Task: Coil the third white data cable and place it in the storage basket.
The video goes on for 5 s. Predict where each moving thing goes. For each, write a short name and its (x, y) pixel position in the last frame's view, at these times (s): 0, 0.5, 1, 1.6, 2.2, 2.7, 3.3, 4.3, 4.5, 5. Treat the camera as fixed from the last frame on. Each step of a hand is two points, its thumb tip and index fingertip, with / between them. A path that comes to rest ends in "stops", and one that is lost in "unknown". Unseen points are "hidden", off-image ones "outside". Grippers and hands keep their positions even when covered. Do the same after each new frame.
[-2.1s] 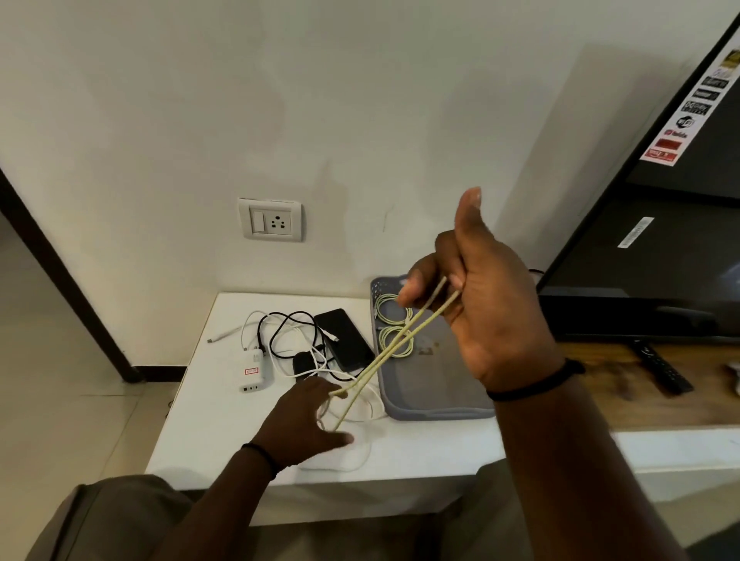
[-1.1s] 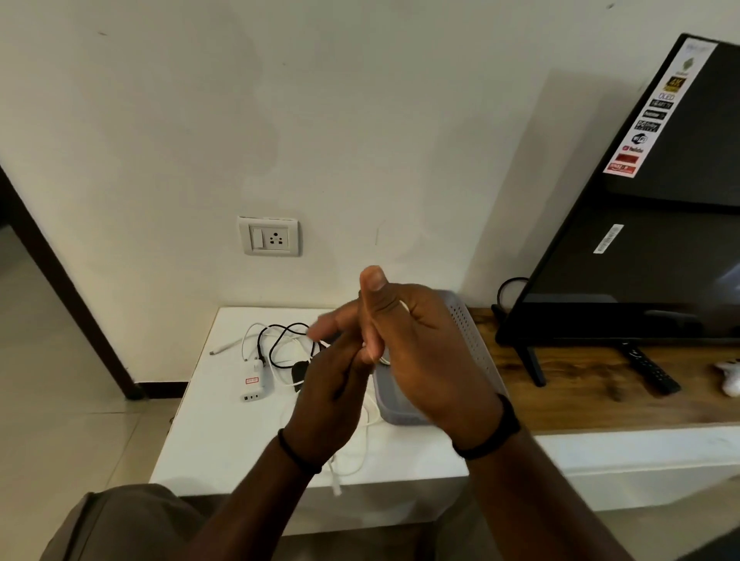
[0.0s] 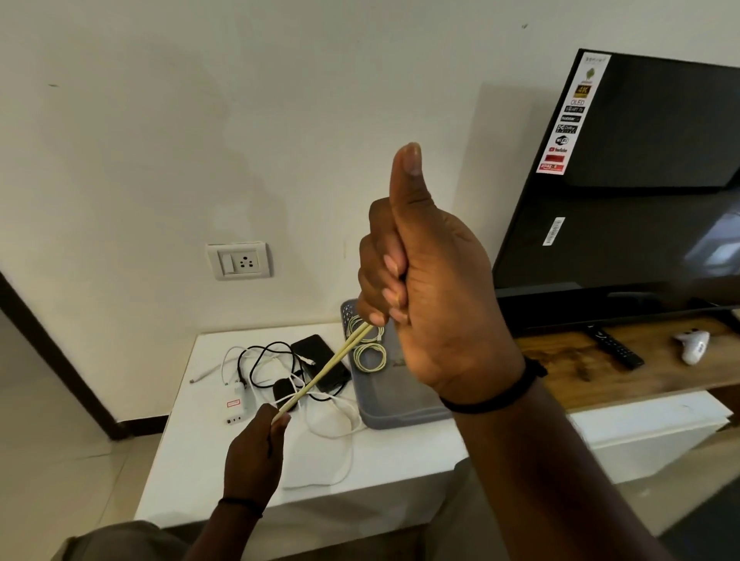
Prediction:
yellowish-white data cable: (328, 367) (309, 389) (311, 391) (355, 410) (302, 445) (334, 352) (331, 361) (366, 352) (364, 378) (367, 426)
left hand: (285, 415)/(282, 429) (259, 415)/(278, 411) (268, 413)/(257, 453) (354, 478)/(364, 402) (334, 359)/(337, 395) (314, 391)/(307, 421) (297, 411)/(289, 447) (310, 473)/(306, 478) (310, 512)/(313, 478) (359, 393)/(369, 384)
right hand: (406, 163)/(399, 273) (381, 207)/(380, 312) (386, 203)/(386, 306) (336, 250)/(342, 317) (315, 283)/(315, 353) (398, 184)/(373, 265) (424, 164)/(406, 258) (428, 253)/(411, 297) (434, 242)/(417, 287) (358, 273)/(348, 329)

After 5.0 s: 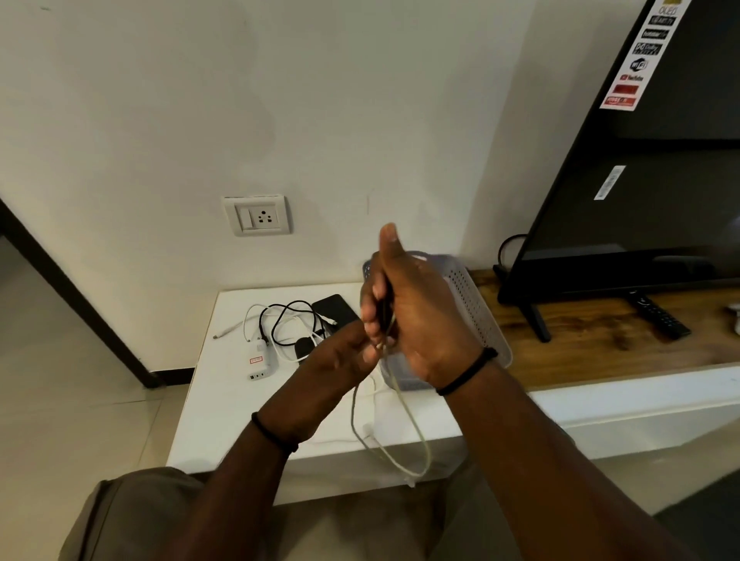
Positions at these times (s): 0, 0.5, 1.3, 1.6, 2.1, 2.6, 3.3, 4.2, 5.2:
yellowish-white data cable: (397, 391) (396, 299) (395, 324) (421, 322) (356, 384) (360, 371) (361, 383) (335, 277) (300, 385)
left hand: (387, 355)/(397, 346) (340, 362)/(340, 391) (298, 384)/(286, 396) (269, 358)/(271, 369) (282, 322)/(285, 341) (291, 306)/(295, 326) (304, 312)/(318, 333) (341, 351)/(365, 353) (273, 308)/(290, 292)
right hand: (390, 221)/(378, 286) (547, 96)/(505, 173) (561, 162)/(525, 217) (528, 227)/(500, 269) (402, 360)/(429, 338) (366, 384)/(357, 396) (370, 341)/(358, 347) (360, 287)/(362, 296) (322, 392)/(310, 391)

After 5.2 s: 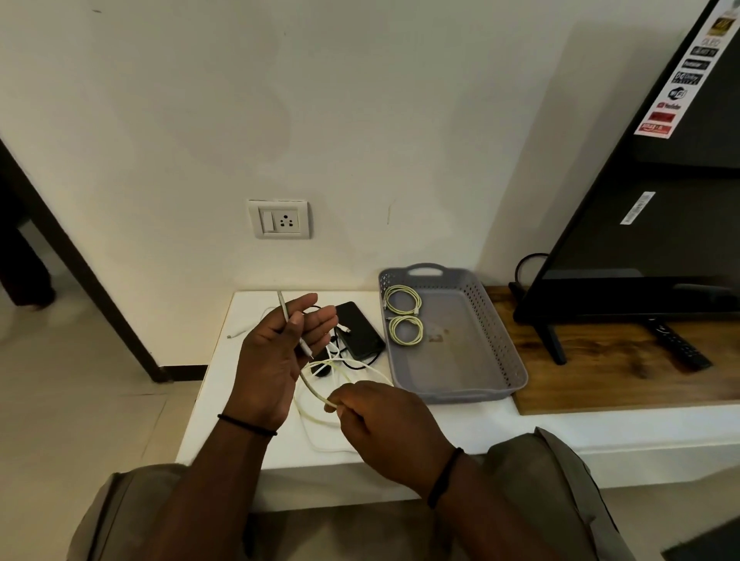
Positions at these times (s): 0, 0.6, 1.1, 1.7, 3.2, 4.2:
yellowish-white data cable: (318, 393) (325, 386) (366, 392) (335, 316) (334, 328) (386, 331)
left hand: (295, 314)/(313, 299) (320, 331)/(338, 322) (343, 335)/(378, 366) (288, 283)/(303, 301) (351, 345)/(369, 348) (363, 325)/(359, 366)
right hand: (340, 402)/(327, 400) (346, 388)/(341, 383) (369, 328)/(370, 338) (391, 338)/(383, 322) (366, 385)/(346, 369) (411, 321)/(406, 312)

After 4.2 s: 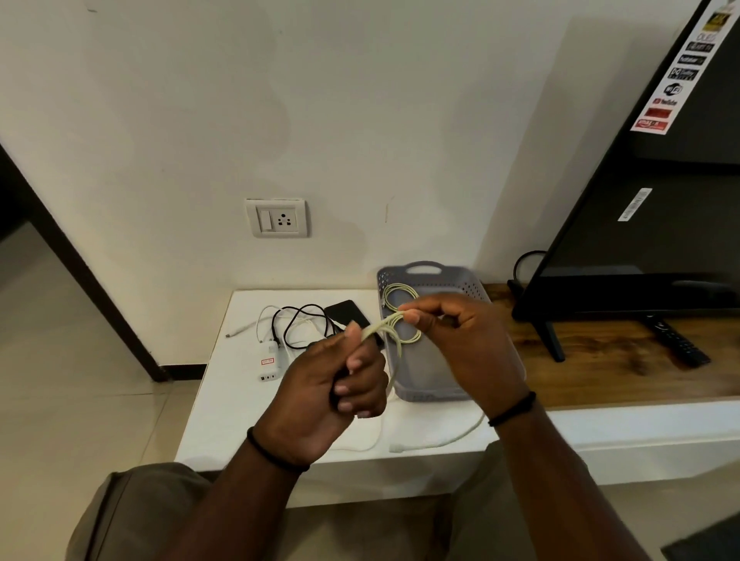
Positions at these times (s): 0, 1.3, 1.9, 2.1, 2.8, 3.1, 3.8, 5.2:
yellowish-white data cable: (382, 329) (335, 336) (376, 358) (383, 349) (344, 324) (340, 333) (335, 349) (346, 350)
left hand: (358, 323)/(354, 363) (353, 356)/(343, 377) (374, 362)/(371, 400) (372, 347)/(373, 389) (302, 308)/(308, 340) (294, 313)/(302, 349) (317, 327)/(317, 357) (323, 336)/(335, 362)
right hand: (406, 318)/(402, 310) (358, 407)/(341, 399) (386, 359)/(390, 355) (397, 329)/(398, 325) (391, 361)/(379, 357) (358, 384)/(355, 391) (344, 393)/(351, 406) (364, 365)/(348, 368)

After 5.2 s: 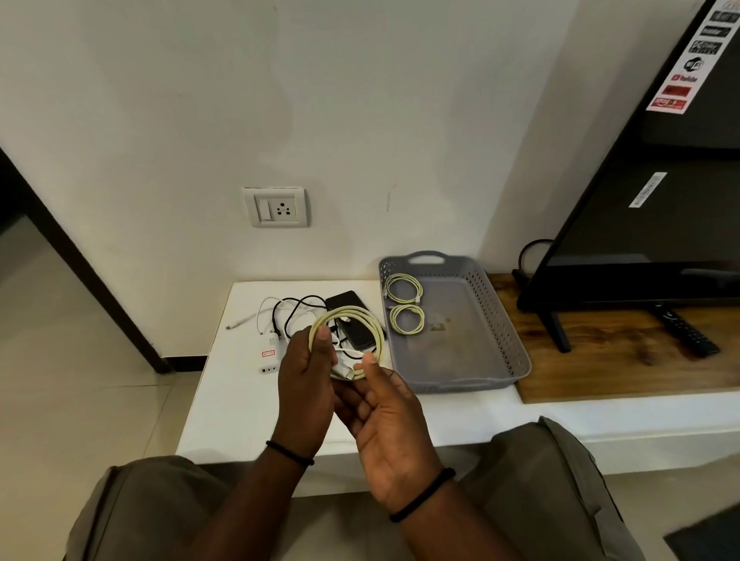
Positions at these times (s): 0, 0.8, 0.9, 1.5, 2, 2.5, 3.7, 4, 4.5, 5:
yellowish-white data cable: (347, 342) (362, 349) (355, 350) (369, 363) (383, 365) (394, 359) (431, 327) (420, 340) (413, 347) (412, 346)
left hand: (323, 328)/(336, 356) (329, 333)/(347, 362) (329, 333)/(346, 362) (341, 353)/(357, 367) (357, 369)/(368, 376) (367, 372)/(375, 379) (362, 374)/(367, 385) (355, 375)/(362, 388) (352, 375)/(360, 387) (343, 370)/(351, 382)
right hand: (365, 359)/(349, 361) (369, 360)/(359, 363) (363, 361)/(355, 361) (374, 373)/(386, 356) (401, 372)/(400, 359) (407, 369)/(406, 358) (444, 342)/(448, 331) (435, 348)/(432, 340) (434, 347)/(433, 351) (438, 332)/(436, 344)

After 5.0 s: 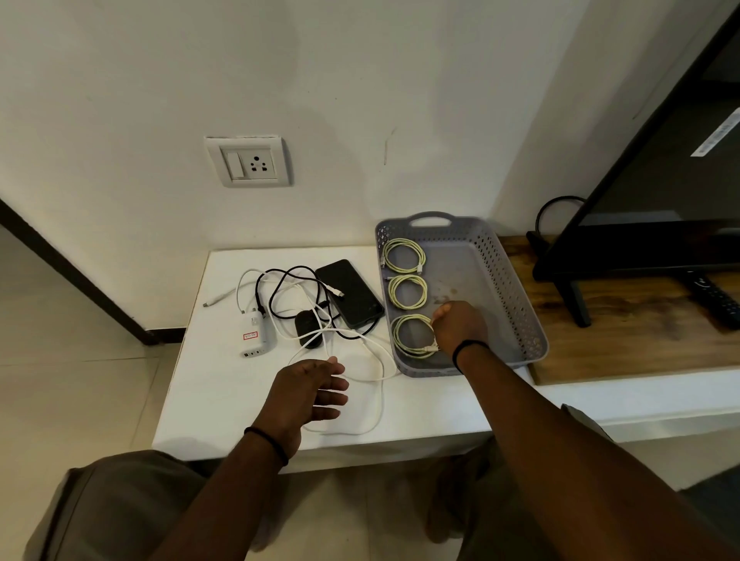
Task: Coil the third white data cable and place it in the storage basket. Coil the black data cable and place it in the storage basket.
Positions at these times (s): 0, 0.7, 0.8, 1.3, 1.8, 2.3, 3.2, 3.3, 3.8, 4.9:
black data cable: (289, 287) (289, 287) (289, 287) (289, 287) (284, 289) (286, 289) (313, 271) (315, 273) (327, 190) (308, 281)
left hand: (333, 359)/(343, 372) (313, 352)/(326, 362) (293, 346)/(307, 356) (297, 361)/(284, 383) (297, 379)/(282, 382) (297, 374)/(280, 379) (296, 374)/(280, 379) (296, 374)/(280, 380) (296, 375)/(281, 380) (233, 260)/(259, 249)
right hand: (444, 309)/(440, 322) (393, 319)/(390, 326) (377, 317)/(375, 324) (347, 308)/(345, 309) (327, 324)/(330, 318) (328, 315)/(333, 311) (339, 277)/(352, 284) (341, 276)/(357, 285) (335, 152)/(350, 176) (328, 187)/(330, 231)

